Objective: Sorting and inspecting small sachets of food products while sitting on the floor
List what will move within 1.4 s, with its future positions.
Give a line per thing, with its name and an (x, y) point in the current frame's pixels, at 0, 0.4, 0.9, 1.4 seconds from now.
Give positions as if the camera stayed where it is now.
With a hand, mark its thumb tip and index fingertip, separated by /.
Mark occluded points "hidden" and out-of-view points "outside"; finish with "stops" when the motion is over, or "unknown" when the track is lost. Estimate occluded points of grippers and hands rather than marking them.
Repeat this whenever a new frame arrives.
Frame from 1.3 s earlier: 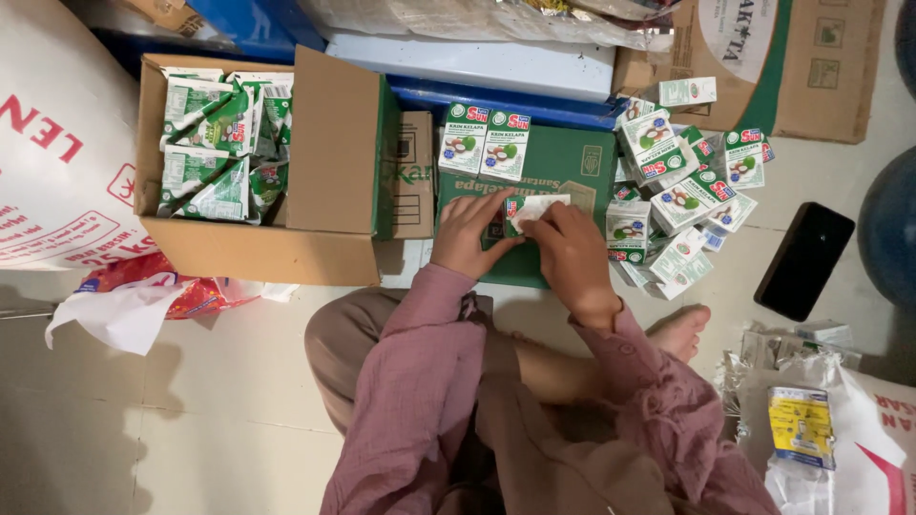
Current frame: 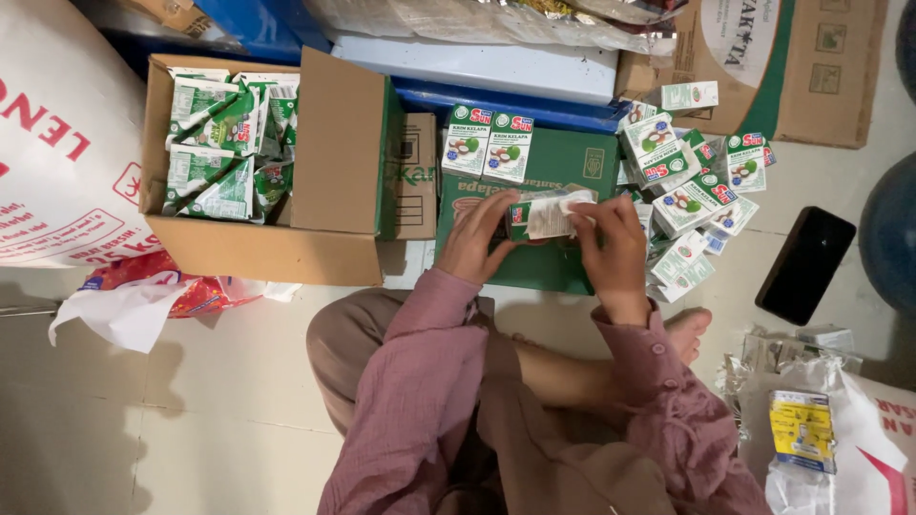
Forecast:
left hand: (516, 242)/(517, 199) (517, 244)/(525, 219) (530, 253)/(524, 215) (523, 248)/(520, 211)
right hand: (572, 214)/(571, 206) (565, 220)/(564, 212) (520, 252)/(518, 244) (529, 244)/(523, 242)

